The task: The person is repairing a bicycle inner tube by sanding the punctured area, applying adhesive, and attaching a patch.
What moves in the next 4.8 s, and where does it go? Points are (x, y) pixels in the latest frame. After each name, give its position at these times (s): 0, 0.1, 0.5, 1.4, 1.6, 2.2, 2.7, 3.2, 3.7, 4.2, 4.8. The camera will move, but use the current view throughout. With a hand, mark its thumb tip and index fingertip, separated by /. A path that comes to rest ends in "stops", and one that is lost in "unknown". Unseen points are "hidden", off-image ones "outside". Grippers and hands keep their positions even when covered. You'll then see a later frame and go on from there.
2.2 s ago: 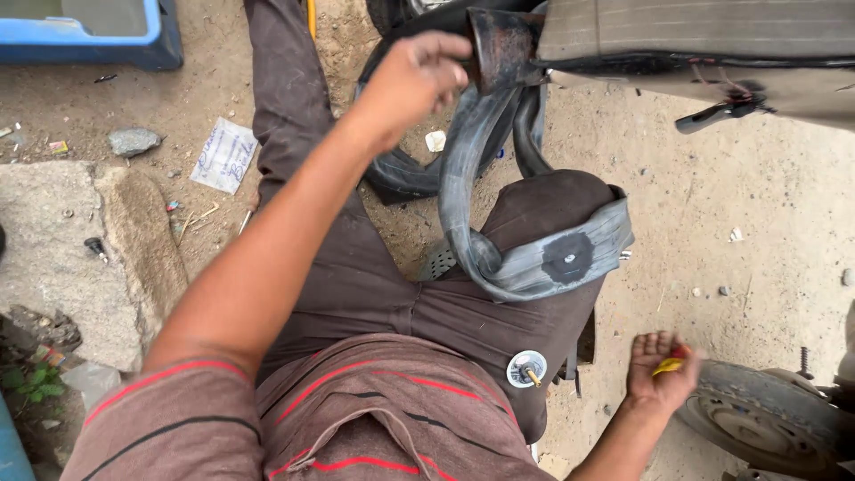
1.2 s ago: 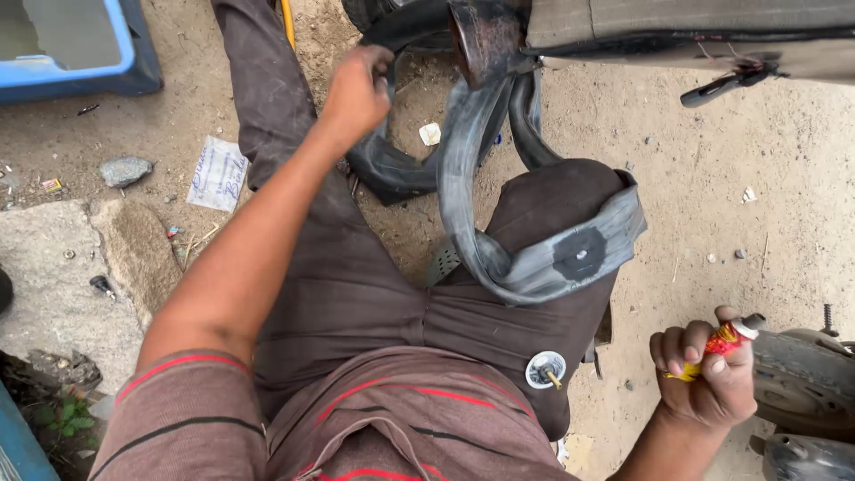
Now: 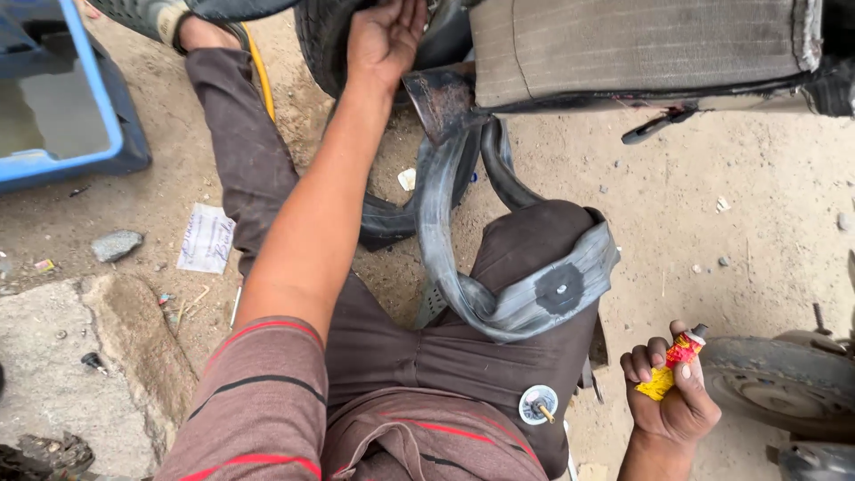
red and yellow glue tube: (672, 365) (679, 367) (682, 364) (691, 362) (695, 364) (680, 349) (627, 329) (635, 296) (641, 288) stops
small black glue cap: (700, 330) (710, 334) (710, 330) (720, 326) (724, 330) (708, 314) (616, 296) (641, 275) hidden hidden hidden
left hand: (404, 8)/outside outside (414, 5)/outside outside outside (368, 87)/(380, 63) (473, 248)/(492, 217) (651, 277)/(657, 267) (630, 256)/(636, 242) (548, 246)/(555, 237) (550, 252)/(556, 242)
right hand: (687, 373)/(676, 337) (693, 375)/(683, 340) (698, 370)/(687, 338) (708, 364)/(693, 333) (711, 365)/(696, 334) (699, 349)/(682, 319) (622, 338)/(622, 314) (644, 310)/(649, 291) (656, 301)/(656, 286) (647, 286)/(648, 289) (650, 287)/(650, 298)

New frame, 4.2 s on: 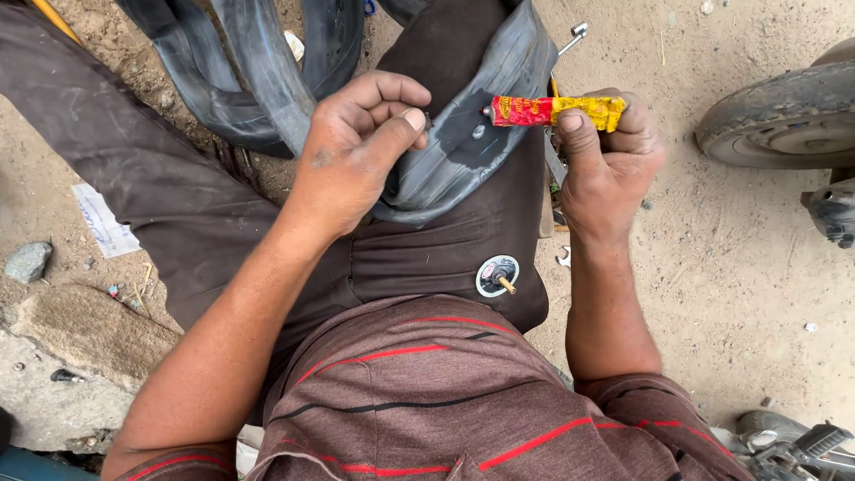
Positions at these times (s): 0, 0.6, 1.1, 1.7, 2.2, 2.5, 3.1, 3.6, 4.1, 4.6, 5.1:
red and yellow glue tube: (552, 112) (557, 117) (536, 136) (528, 149) (542, 154) (539, 144) (522, 113) (554, 107) (585, 117) (581, 115) (567, 117)
left hand: (419, 117)/(426, 100) (422, 125)/(427, 107) (415, 124)/(422, 107) (409, 119)/(416, 103) (411, 120)/(417, 106) (407, 118)/(415, 103) (410, 116)/(414, 101) (423, 117)/(428, 102) (502, 107)/(510, 100) (521, 119)/(507, 106) (488, 141)/(506, 112)
right hand: (571, 112)/(577, 114) (573, 112)/(580, 127) (545, 130)/(558, 142) (530, 137)/(549, 146) (545, 150)/(560, 161) (544, 140)/(562, 154) (538, 110)/(555, 127) (564, 108)/(576, 123) (604, 126)/(594, 120) (599, 123)/(587, 112) (590, 122)/(574, 113)

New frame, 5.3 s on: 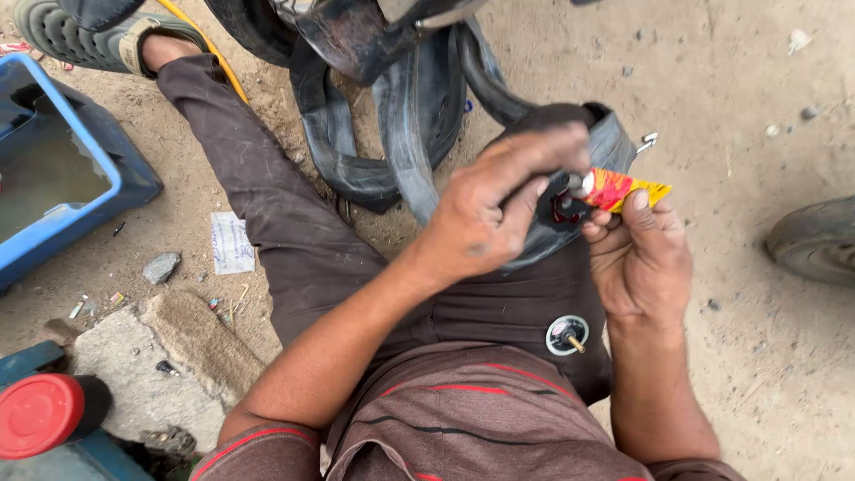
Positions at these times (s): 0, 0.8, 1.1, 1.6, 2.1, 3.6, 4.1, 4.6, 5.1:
red and yellow glue tube: (623, 191) (643, 228) (643, 228) (643, 228) (643, 228) hidden hidden hidden hidden
grey rubber inner tube: (534, 240) (541, 209) (530, 203) (520, 203) (523, 211) (522, 209) (521, 214) stops
left hand: (547, 180)/(558, 133) (541, 251)/(536, 211) (532, 241)/(539, 218) (527, 242)/(534, 216) (528, 246)/(540, 204) (530, 248)/(540, 167) (529, 252)/(538, 169) stops
right hand: (653, 191)/(636, 182) (640, 223)/(656, 207) (549, 246)/(577, 181) (532, 253)/(544, 181) (527, 257)/(538, 185) (534, 265)/(531, 193) (551, 250)/(545, 186) (547, 254)/(536, 190) (534, 261)/(521, 195)

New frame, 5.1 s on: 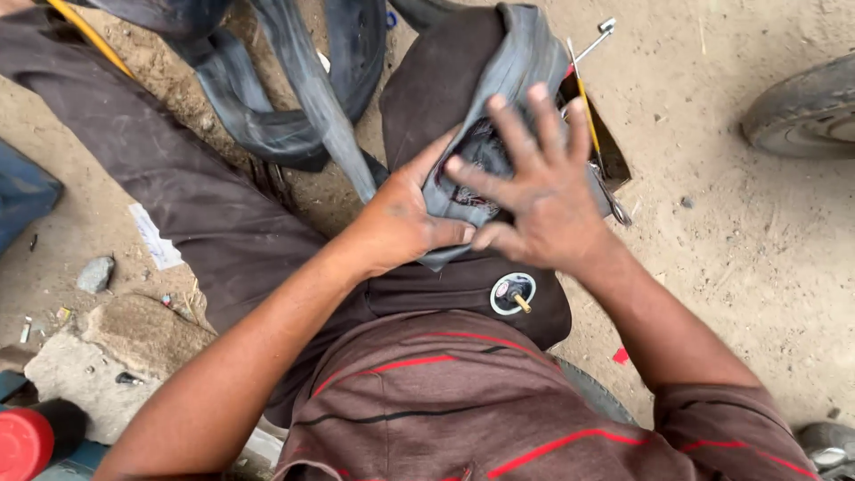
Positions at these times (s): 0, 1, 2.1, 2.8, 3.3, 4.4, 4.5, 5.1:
grey rubber inner tube: (460, 200) (461, 193) (461, 192) (458, 198) (464, 182) (456, 185) stops
left hand: (478, 246)/(474, 135) (470, 239)/(455, 131) (472, 236)/(456, 128) (476, 235)/(460, 125) (470, 233)/(452, 126) (468, 231)/(439, 114) (469, 236)/(439, 122) (462, 234)/(431, 123)
right hand: (481, 250)/(460, 172) (490, 239)/(472, 158) (480, 253)/(460, 171) (483, 245)/(464, 167) (477, 238)/(461, 163) (478, 237)/(467, 162) (471, 238)/(461, 163) (472, 249)/(455, 175)

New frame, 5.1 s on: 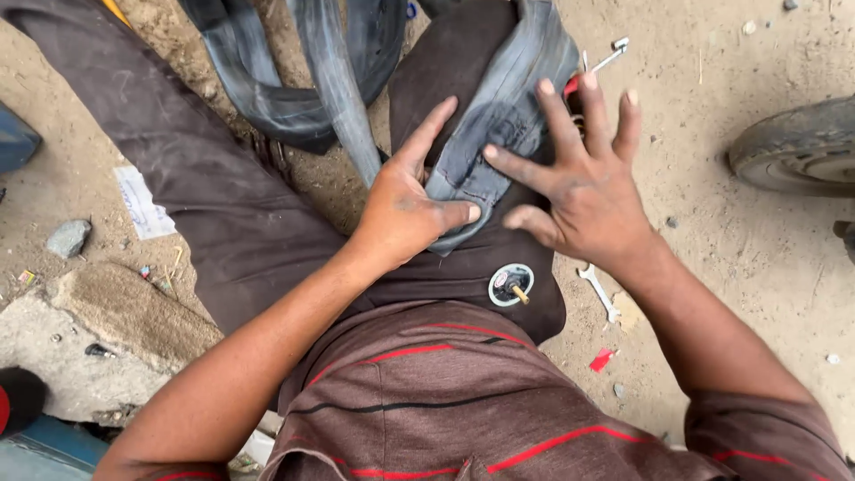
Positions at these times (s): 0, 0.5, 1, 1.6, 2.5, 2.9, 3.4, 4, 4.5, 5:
grey rubber inner tube: (476, 171) (467, 169) (464, 165) (460, 165) (463, 170) (468, 165) (473, 164) (487, 137) (497, 133) (497, 151)
left hand: (474, 217)/(453, 101) (466, 207)/(434, 93) (462, 207)/(436, 98) (460, 207)/(437, 99) (460, 208)/(436, 105) (463, 205)/(435, 104) (473, 205)/(470, 163) (477, 211)/(474, 193) (491, 205)/(490, 179) (479, 187)/(450, 123)
right hand: (483, 232)/(470, 157) (487, 237)/(474, 166) (502, 234)/(493, 166) (478, 245)/(470, 172) (480, 235)/(476, 167) (508, 213)/(511, 154) (563, 4)/outside outside outside outside/(555, 6)

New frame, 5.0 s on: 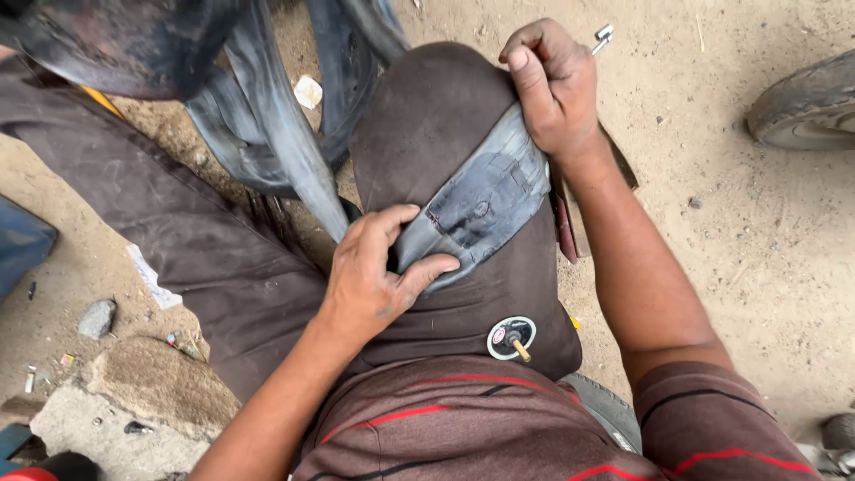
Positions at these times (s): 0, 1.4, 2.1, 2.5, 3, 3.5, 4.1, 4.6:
grey rubber inner tube: (461, 227) (441, 244) stops
left hand: (451, 259)/(411, 201) (298, 261)/(288, 245) (299, 278)/(294, 260) (303, 293)/(303, 273) (316, 314)/(317, 294) (326, 285)/(322, 267) (323, 285)/(319, 263) (330, 288)/(329, 264)
right hand: (509, 46)/(507, 54) (573, 184)/(584, 178) (597, 195)/(609, 166) (601, 201)/(614, 177) (592, 165)/(590, 155) (633, 188)/(634, 178) (590, 214)/(584, 229) (574, 210)/(581, 203)

